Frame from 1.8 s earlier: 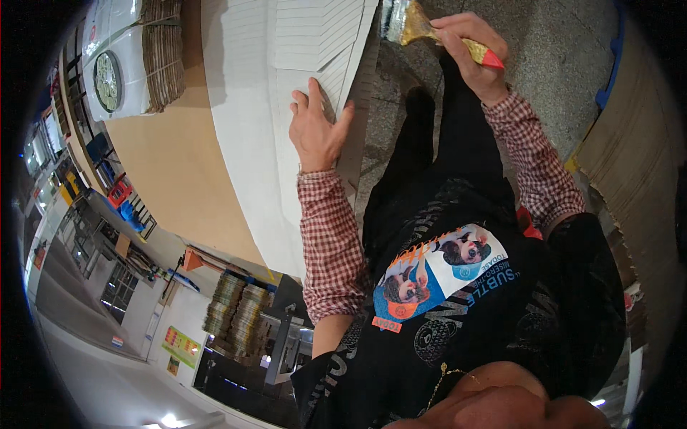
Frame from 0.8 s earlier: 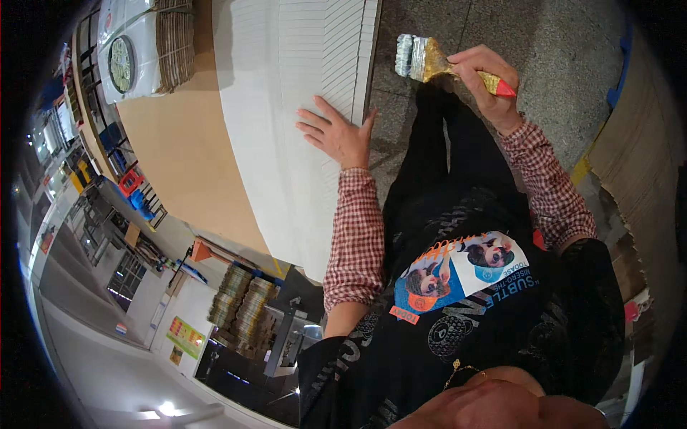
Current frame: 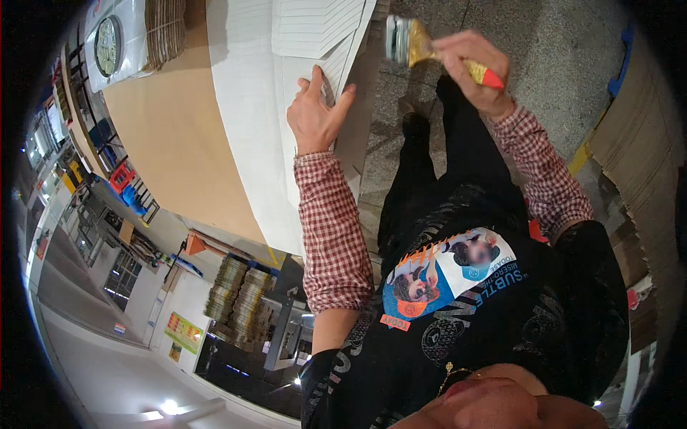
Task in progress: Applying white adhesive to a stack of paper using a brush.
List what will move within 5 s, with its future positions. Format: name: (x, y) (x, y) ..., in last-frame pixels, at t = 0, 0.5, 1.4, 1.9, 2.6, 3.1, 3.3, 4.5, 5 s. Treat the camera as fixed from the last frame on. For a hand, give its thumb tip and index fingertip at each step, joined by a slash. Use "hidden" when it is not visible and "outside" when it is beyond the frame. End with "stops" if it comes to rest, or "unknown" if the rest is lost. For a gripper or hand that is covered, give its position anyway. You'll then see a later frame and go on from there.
yellow glue brush with red tip: (432, 50) (445, 60) (453, 44) (457, 55) (446, 28) (442, 43) (452, 53) (449, 41) (450, 41)
left hand: (353, 90)/(314, 70) (378, 81)/(322, 59) (367, 94)/(329, 71) (383, 75)/(328, 54) (362, 88)/(326, 65) (370, 77)/(329, 53) (384, 75)/(334, 48) (374, 84)/(337, 59) (350, 95)/(315, 71)
right hand: (444, 59)/(442, 57) (464, 64)/(459, 60) (468, 50)/(463, 47) (473, 61)/(468, 57) (451, 32)/(447, 29) (451, 46)/(449, 43) (471, 56)/(466, 55) (456, 44)/(456, 41) (455, 32)/(451, 34)

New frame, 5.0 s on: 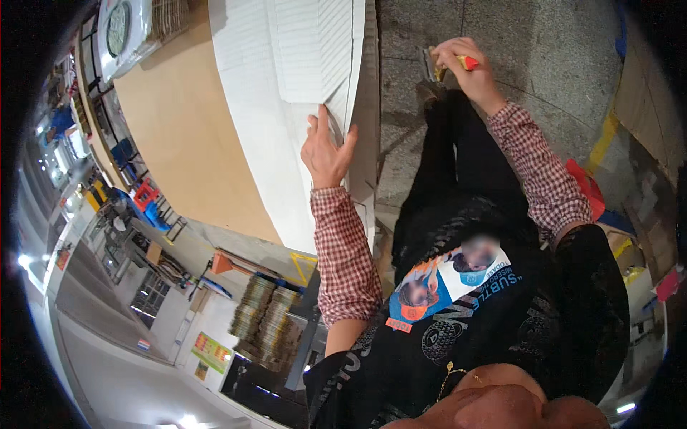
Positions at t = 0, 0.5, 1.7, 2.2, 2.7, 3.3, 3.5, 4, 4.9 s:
yellow glue brush with red tip: (440, 63) (390, 54) (396, 97) (370, 120) (372, 125) (376, 129) (386, 129) (370, 124) (372, 134)
left hand: (353, 128)/(319, 107) (344, 148)/(315, 124) (336, 206)/(303, 174) (343, 218)/(293, 193) (331, 223)/(295, 204) (332, 228)/(296, 209) (331, 223)/(294, 202) (332, 201)/(299, 170) (332, 197)/(299, 167)
right hand: (442, 54)/(440, 56) (375, 47)/(374, 54) (387, 87)/(389, 100) (367, 109)/(381, 120) (367, 117)/(382, 124) (372, 122)/(373, 123) (378, 119)/(375, 122) (368, 106)/(354, 107) (364, 129)/(357, 112)

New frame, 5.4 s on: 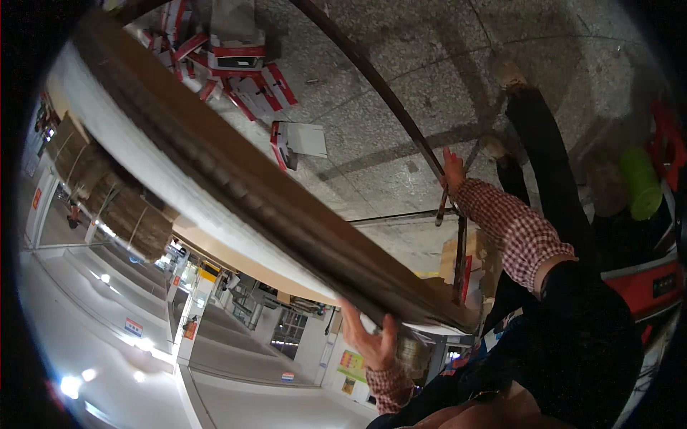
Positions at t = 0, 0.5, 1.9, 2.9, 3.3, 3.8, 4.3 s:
yellow glue brush with red tip: (451, 163) hidden (490, 253) (454, 312) (534, 242) (454, 302) (425, 281)
left hand: (386, 316)/(341, 301) (380, 333)/(347, 326) (402, 240)/(336, 250) (416, 248)/(367, 231) (418, 248)/(365, 238) (407, 269)/(365, 247) (410, 274)/(369, 248)
right hand: (437, 147)/(442, 160) (424, 159)/(444, 173) (529, 241)/(521, 240) (476, 330)/(477, 306) (641, 269)/(607, 252) (483, 315)/(478, 302) (440, 287)/(432, 279)

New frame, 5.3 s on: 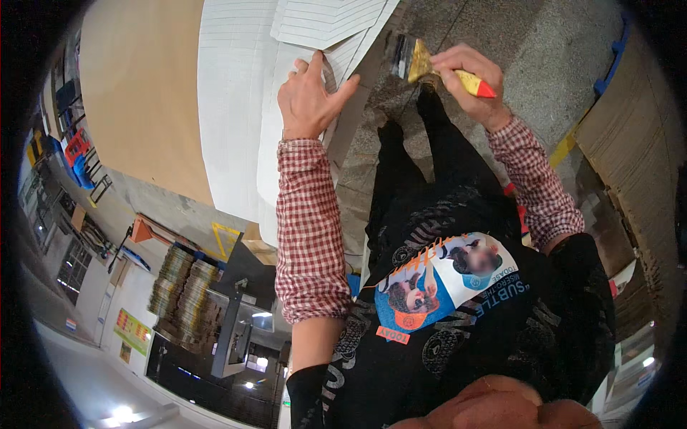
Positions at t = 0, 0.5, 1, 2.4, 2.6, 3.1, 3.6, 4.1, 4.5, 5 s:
yellow glue brush with red tip: (434, 66) (460, 81) (455, 77) (447, 88) (440, 95) (440, 119) (444, 116) (436, 118) (434, 134) (414, 129)
left hand: (356, 83)/(316, 56) (369, 106)/(313, 83) (358, 117)/(322, 86) (354, 125)/(320, 94) (358, 125)/(324, 95) (367, 117)/(327, 88) (355, 141)/(316, 113) (356, 139)/(320, 110) (362, 130)/(320, 107) (341, 151)/(300, 131)
right hand: (447, 69)/(442, 66) (475, 91)/(471, 88) (465, 82)/(459, 79) (460, 93)/(454, 91) (451, 97)/(446, 94) (453, 122)/(450, 119) (454, 122)/(452, 118) (446, 122)/(442, 119) (446, 141)/(445, 138) (424, 135)/(423, 131)

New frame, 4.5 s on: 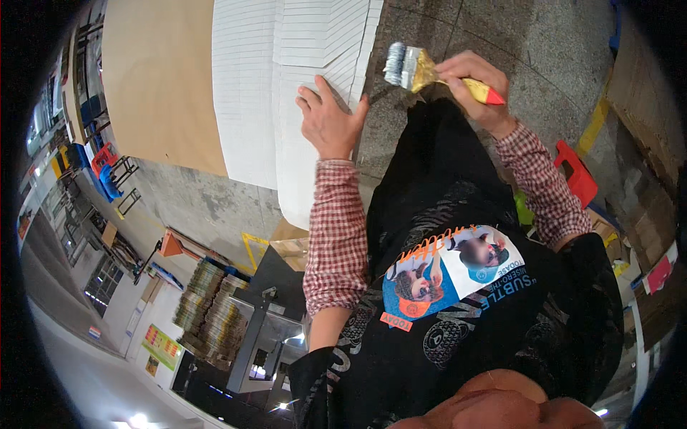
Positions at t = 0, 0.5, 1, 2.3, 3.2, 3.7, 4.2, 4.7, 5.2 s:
yellow glue brush with red tip: (435, 74) (413, 77) (417, 80) (433, 76) (452, 112) (439, 83) (448, 105) (439, 114) (444, 91)
left hand: (365, 98)/(317, 77) (349, 127)/(304, 109) (351, 117)/(317, 99) (365, 123)/(333, 100) (376, 130)/(328, 109) (366, 127)/(331, 97) (381, 116)/(338, 88) (366, 141)/(325, 113) (372, 128)/(338, 97)
right hand: (450, 79)/(448, 77) (426, 81)/(424, 78) (427, 81)/(424, 78) (443, 77)/(439, 75) (464, 115)/(462, 111) (451, 87)/(446, 84) (459, 106)/(456, 103) (452, 116)/(450, 112) (456, 95)/(452, 93)

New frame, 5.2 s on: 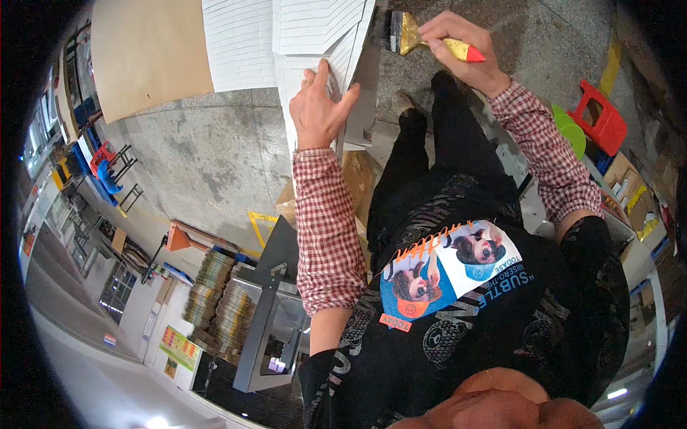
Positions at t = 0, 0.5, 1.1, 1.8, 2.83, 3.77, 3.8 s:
yellow glue brush with red tip: (422, 38) (431, 60) (452, 55) (428, 42) (426, 52) (436, 39) (440, 35)
left hand: (357, 88)/(321, 62) (370, 80)/(329, 53) (377, 84)/(334, 48) (361, 71)/(335, 30) (375, 56)/(345, 19) (380, 47)/(354, 12) (382, 47)/(355, 11)
right hand: (434, 40)/(431, 39) (444, 61)/(439, 57) (471, 60)/(464, 58) (442, 49)/(437, 47) (437, 53)/(438, 50) (450, 36)/(452, 38) (456, 34)/(457, 34)

